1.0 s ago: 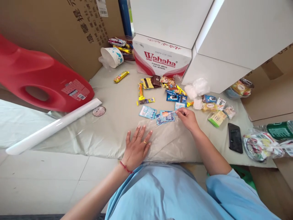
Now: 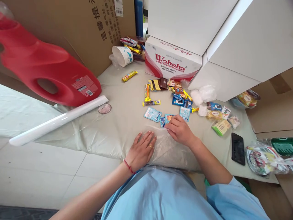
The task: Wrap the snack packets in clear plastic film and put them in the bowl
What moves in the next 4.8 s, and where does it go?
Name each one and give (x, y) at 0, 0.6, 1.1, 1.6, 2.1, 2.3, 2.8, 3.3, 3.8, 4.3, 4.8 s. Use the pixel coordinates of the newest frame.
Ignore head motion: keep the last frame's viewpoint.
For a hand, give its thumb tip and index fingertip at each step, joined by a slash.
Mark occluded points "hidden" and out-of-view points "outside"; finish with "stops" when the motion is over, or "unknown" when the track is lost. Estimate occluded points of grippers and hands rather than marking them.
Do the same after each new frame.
brown snack packet: (163, 83) (163, 83) (163, 83) (159, 84) (167, 96) (169, 109) (161, 132) (160, 134) (172, 133) (155, 135) (154, 139)
left hand: (153, 147)/(157, 138) (152, 145)/(155, 134) (151, 134)/(154, 125) (152, 135)/(154, 123) (153, 134)/(153, 123) (153, 134)/(153, 123) (149, 131)/(153, 122) (149, 136)/(152, 126) (146, 140)/(147, 128) (143, 141)/(144, 130) (140, 141)/(141, 129)
right hand: (168, 128)/(165, 128) (159, 137)/(148, 124) (168, 96)/(167, 97) (159, 86)/(163, 85) (170, 101)/(170, 98) (171, 111)/(168, 108) (161, 140)/(159, 125) (161, 140)/(159, 129) (173, 139)/(166, 129) (155, 144)/(157, 133) (158, 143)/(156, 134)

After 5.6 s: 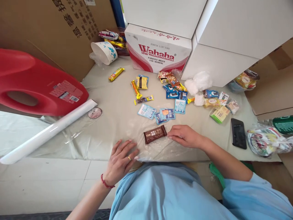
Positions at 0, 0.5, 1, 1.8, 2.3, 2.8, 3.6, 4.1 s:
clear plastic film sheet: (157, 144) (152, 141) (153, 136) (143, 135) (147, 137) (149, 130) (153, 131) (149, 135)
brown snack packet: (155, 134) (155, 134) (155, 134) (151, 135) (154, 133) (155, 133) (158, 132) (149, 135)
left hand: (135, 156)/(139, 152) (133, 148)/(137, 136) (130, 136)/(132, 136) (125, 138)/(128, 135) (144, 140)/(144, 125) (125, 130)/(118, 123) (147, 138)/(153, 131) (126, 133)/(127, 130)
right hand: (171, 137)/(167, 139) (175, 148)/(171, 148) (173, 122)/(172, 123) (154, 127)/(153, 129) (164, 137)/(158, 130) (166, 120)/(167, 119) (149, 119)/(148, 120) (157, 138)/(145, 137)

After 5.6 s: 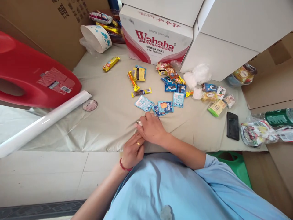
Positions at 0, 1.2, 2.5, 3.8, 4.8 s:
clear plastic film sheet: (139, 126) (163, 132) (203, 110) stops
brown snack packet: (139, 126) (164, 132) (203, 110) stops
clear plastic film sheet: (198, 94) (198, 94) (187, 99) (159, 107) (158, 109)
left hand: (143, 142)/(151, 140) (163, 133)/(162, 127) (141, 125)/(142, 124) (150, 99)/(147, 106) (147, 96)/(146, 105)
right hand: (135, 125)/(141, 122) (172, 128)/(169, 118) (185, 102)/(185, 102) (171, 101)/(172, 103) (170, 102)/(170, 102)

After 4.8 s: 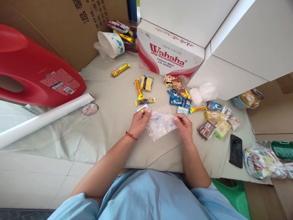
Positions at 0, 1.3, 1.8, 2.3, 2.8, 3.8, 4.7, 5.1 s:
clear plastic film sheet: (161, 124) (145, 115) (149, 114) (155, 136) (155, 148) (162, 133) (155, 151) (150, 146)
left hand: (152, 110)/(149, 118) (132, 99)/(141, 105) (128, 100)/(139, 100) (151, 129)/(149, 129) (129, 137)/(123, 126) (138, 136)/(139, 130) (129, 142)/(139, 124) (130, 141)/(137, 122)
right hand: (175, 118)/(174, 117) (150, 131)/(149, 119) (154, 122)/(153, 122) (168, 129)/(171, 129) (179, 135)/(180, 135) (191, 129)/(187, 124) (163, 147)/(158, 143) (154, 149)/(154, 148)

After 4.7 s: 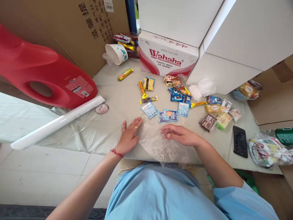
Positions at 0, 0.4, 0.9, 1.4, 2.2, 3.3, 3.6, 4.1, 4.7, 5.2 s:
clear plastic film sheet: (160, 142) (154, 139) (153, 138) (165, 138) stops
dark blue snack packet: (176, 95) (176, 95) (176, 95) (176, 95) (174, 94) (183, 107) (198, 124) (202, 118) (158, 128) (152, 130)
left hand: (136, 136)/(144, 120) (137, 134)/(142, 118) (137, 122)/(135, 115) (148, 128)/(151, 128) (144, 137)/(146, 123) (144, 137)/(145, 124) (143, 136)/(145, 123) (144, 136)/(145, 124) (145, 140)/(145, 126) (145, 140)/(146, 126)
right hand: (166, 135)/(162, 133) (159, 140)/(159, 140) (140, 159)/(140, 159) (135, 160)/(135, 160) (174, 92)/(178, 91) (187, 105)/(182, 99) (201, 126)/(196, 119) (198, 123)/(197, 115) (157, 132)/(158, 121) (153, 135)/(151, 126)

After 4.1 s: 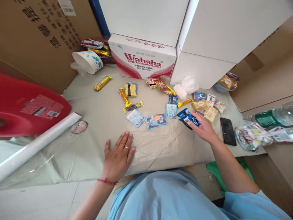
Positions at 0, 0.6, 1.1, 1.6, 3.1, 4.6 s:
clear plastic film sheet: (153, 144) (153, 144) (153, 144) (153, 144) (149, 135) (154, 136)
dark blue snack packet: (188, 118) (147, 137) (140, 140) (148, 143) (149, 141) (150, 136)
left hand: (132, 150)/(132, 135) (135, 153)/(133, 138) (135, 153)/(133, 138) (128, 155)/(127, 139) (138, 152)/(147, 144) (150, 145)/(154, 139)
right hand: (185, 123)/(183, 115) (145, 142)/(145, 129) (143, 146)/(138, 136) (150, 152)/(145, 137) (148, 120)/(149, 111) (155, 154)/(148, 153)

